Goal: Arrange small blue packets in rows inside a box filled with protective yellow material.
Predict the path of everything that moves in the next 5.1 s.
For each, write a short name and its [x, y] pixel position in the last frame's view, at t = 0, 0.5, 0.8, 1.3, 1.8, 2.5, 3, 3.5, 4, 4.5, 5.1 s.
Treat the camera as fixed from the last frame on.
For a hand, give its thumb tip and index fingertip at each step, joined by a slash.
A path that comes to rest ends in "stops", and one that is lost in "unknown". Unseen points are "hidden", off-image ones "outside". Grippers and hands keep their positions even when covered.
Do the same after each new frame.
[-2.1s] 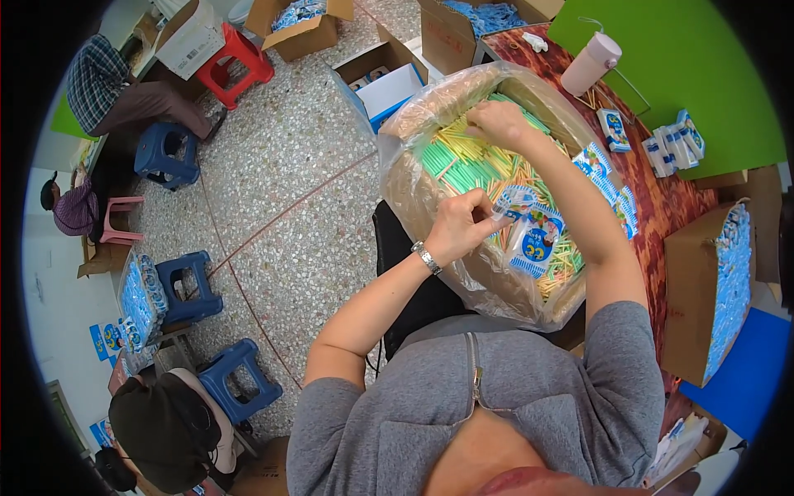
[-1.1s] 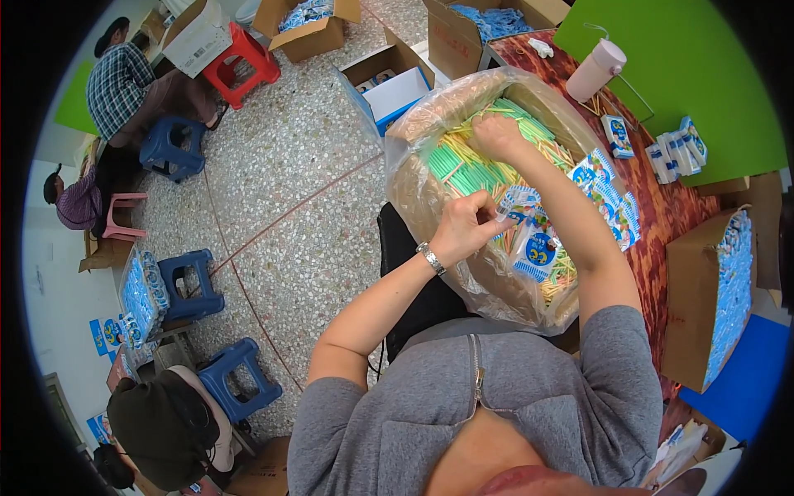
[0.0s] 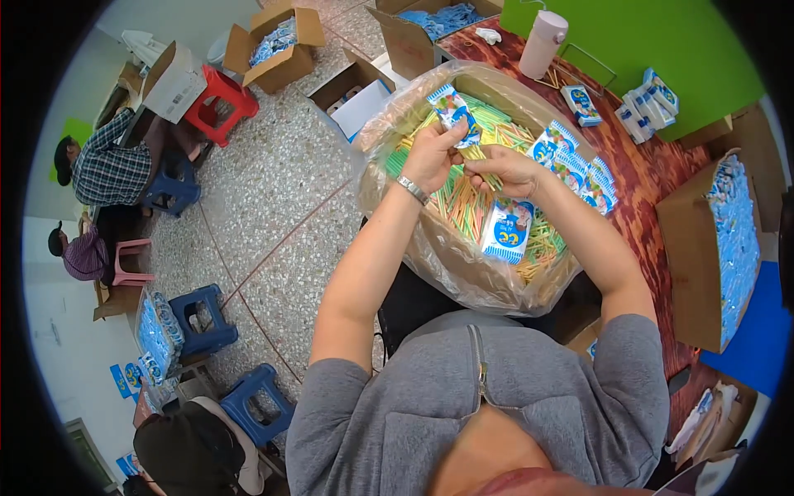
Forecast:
blue and white candy packet: [454, 115] [424, 112] [470, 153] [470, 156] [472, 161] [520, 186] [540, 198] [540, 196] [524, 194] [527, 197] [548, 187]
bunch of yellow candy sticks: [484, 167] [501, 162] [504, 131] [498, 146] [497, 147] [544, 178] [558, 199] [562, 199] [537, 196] hidden hidden
left hand: [463, 121]/[465, 120] [444, 128]/[439, 118] [467, 174]/[443, 175] [461, 175]/[443, 172] [465, 179]/[447, 173] [510, 207]/[507, 183] [520, 214]/[522, 193] [523, 216]/[522, 193] [510, 208]/[510, 185] [520, 212]/[521, 199] [501, 232]/[503, 225]
right hand: [468, 160]/[459, 161] [487, 155]/[475, 159] [504, 149]/[485, 132] [511, 157]/[486, 139] [508, 157]/[516, 156] [559, 207]/[531, 150] [575, 200]/[575, 189] [584, 200]/[572, 181] [613, 202]/[601, 177] [528, 213]/[526, 154] [540, 189]/[543, 173]

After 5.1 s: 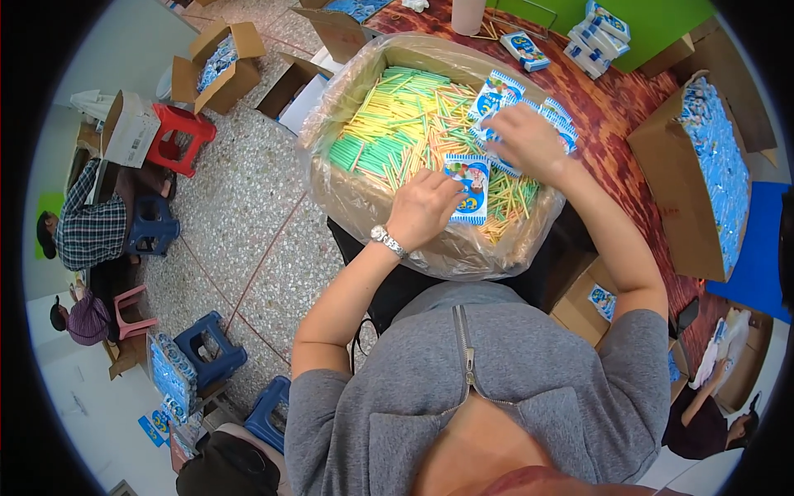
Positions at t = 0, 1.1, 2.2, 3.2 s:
blue and white candy packet: [466, 190] [363, 170] [371, 158] [394, 142]
left hand: [459, 196]/[460, 188] [380, 177]/[373, 175] [384, 169]/[369, 174] [407, 157]/[387, 157]
right hand: [492, 144]/[492, 126] [402, 144]/[396, 146] [403, 101]/[403, 115] [438, 127]/[444, 110]

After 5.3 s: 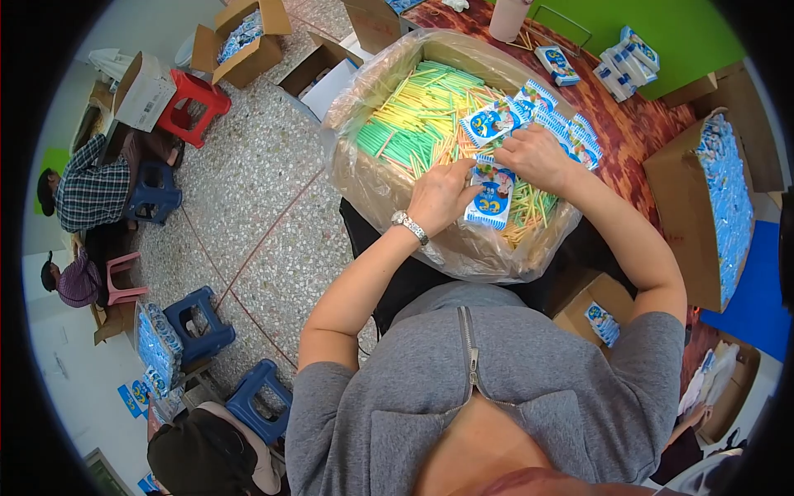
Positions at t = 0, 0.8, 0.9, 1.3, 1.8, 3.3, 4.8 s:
blue and white candy packet: [490, 192] [485, 175] [472, 178] [389, 159] [354, 134] [421, 136] [540, 192]
blue and white candy packet: hidden [477, 202] [477, 202] [477, 202] [477, 202] [477, 202] [496, 191]
left hand: [477, 192]/[473, 166] [478, 183]/[464, 187] [468, 180]/[456, 186] [386, 159]/[383, 170] [365, 145]/[354, 160] [424, 156]/[402, 150] [468, 197]/[463, 187]
right hand: [505, 167]/[509, 156] [487, 159]/[490, 150] [472, 153]/[469, 147] [394, 126]/[394, 131] [396, 130]/[402, 134] [454, 119]/[457, 102] [502, 172]/[506, 160]

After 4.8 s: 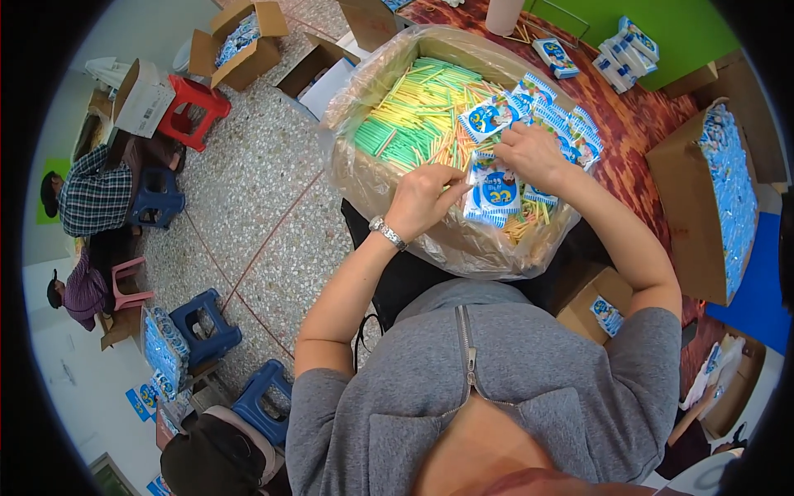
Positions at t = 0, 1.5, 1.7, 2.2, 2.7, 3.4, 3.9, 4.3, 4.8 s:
blue and white candy packet: [495, 186] [406, 170] [396, 164] [394, 143] [394, 146] [440, 140] [546, 182] [534, 190] [534, 190]
blue and white candy packet: [485, 212] [485, 212] [485, 212] [485, 212] [485, 212] [485, 212] [485, 212] [493, 187] [445, 162]
bunch of green candy sticks: hidden [371, 135] [381, 121] [412, 110] [417, 126] [450, 127] hidden hidden hidden
left hand: [468, 193]/[462, 183] [414, 185]/[396, 190] [410, 181]/[392, 186] [401, 158]/[379, 163] [410, 156]/[387, 158] [439, 161]/[423, 153] [478, 196]/[476, 184] [478, 202]/[473, 194] [447, 173]/[438, 178]
right hand: [501, 166]/[505, 155] [375, 137]/[385, 131] [383, 126]/[395, 125] [425, 122]/[440, 109] [456, 115]/[453, 107] [470, 141]/[454, 106] [542, 175]/[547, 156] [500, 172]/[508, 156] [450, 142]/[449, 134]

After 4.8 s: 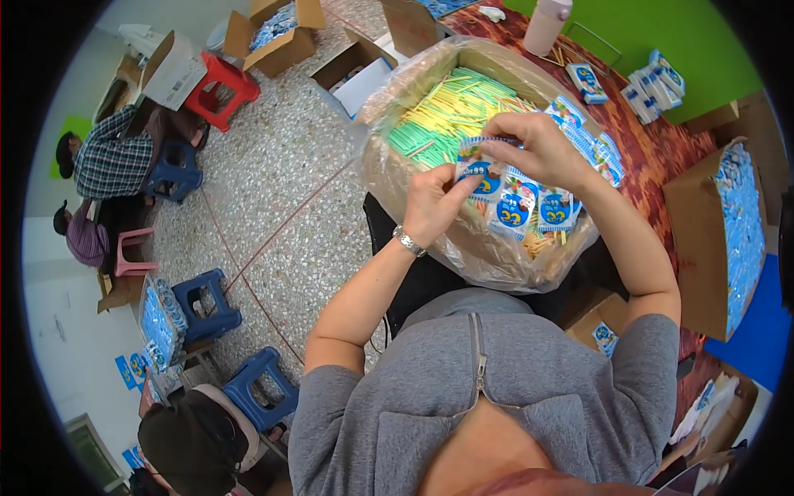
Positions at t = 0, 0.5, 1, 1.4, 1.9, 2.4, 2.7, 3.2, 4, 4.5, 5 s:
blue and white candy packet: [480, 170] [445, 180] [431, 163] [440, 145] [477, 157] [558, 214] stops
blue and white candy packet: [514, 206] [514, 206] [514, 206] [514, 206] [514, 206] [514, 206] [516, 200] [498, 182] [442, 173] [435, 154] [460, 152]
bunch of green candy sticks: hidden [400, 133] [417, 112] [464, 120] [484, 146] hidden hidden hidden hidden hidden hidden
bunch of green candy sticks: hidden hidden hidden hidden hidden hidden hidden hidden [403, 138] [464, 90] [483, 124]
left hand: [476, 182]/[467, 186] [449, 202]/[423, 207] [439, 187]/[419, 191] [445, 169]/[426, 167] [469, 180]/[456, 164] [498, 218]/[498, 208] [498, 218]/[496, 206] [490, 191]/[480, 192] [447, 197]/[431, 201] [443, 177]/[431, 182] [462, 176]/[446, 174]
right hand: [485, 152]/[484, 144] [403, 143]/[414, 134] [424, 126]/[432, 124] [482, 126]/[492, 111] [492, 156]/[471, 122] [550, 193]/[552, 170] [522, 182]/[529, 167] [499, 168]/[496, 153] [404, 143]/[418, 136] [458, 101]/[465, 115] [502, 120]/[502, 111]

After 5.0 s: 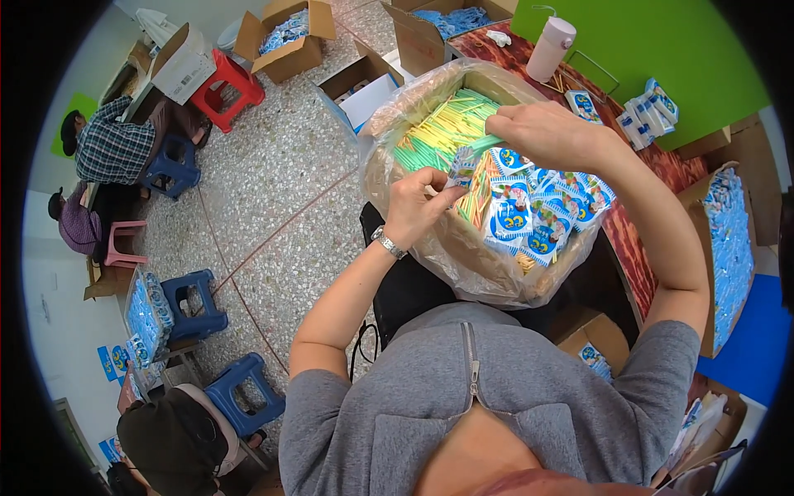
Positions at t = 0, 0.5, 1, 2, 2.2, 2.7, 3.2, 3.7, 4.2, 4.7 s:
blue and white candy packet: [462, 169] [480, 172] [490, 178] [546, 242] stops
blue and white candy packet: [509, 211] [509, 211] [509, 211] [519, 210] [516, 208] [463, 180] [451, 197] [439, 187] [439, 165] [460, 163]
bunch of green candy sticks: [485, 143] [488, 161] [494, 172] hidden hidden hidden hidden hidden hidden hidden
bunch of green candy sticks: hidden hidden hidden hidden hidden hidden hidden [405, 151] [473, 126] [479, 152]
left hand: [461, 192]/[446, 189] [470, 196]/[456, 184] [483, 200]/[471, 187] [505, 247]/[507, 236] [508, 238]/[503, 227] [466, 196]/[458, 201] [455, 218]/[432, 220] [450, 213]/[431, 215] [445, 187]/[430, 187] [457, 184]/[440, 177]
right hand: [503, 140]/[504, 132] [519, 149]/[513, 144] [526, 164]/[501, 152] [535, 219]/[532, 198] [524, 213]/[528, 201] [467, 166]/[472, 158] [410, 157]/[423, 151] [409, 161]/[416, 154] [473, 141]/[486, 143] [501, 162]/[507, 146]

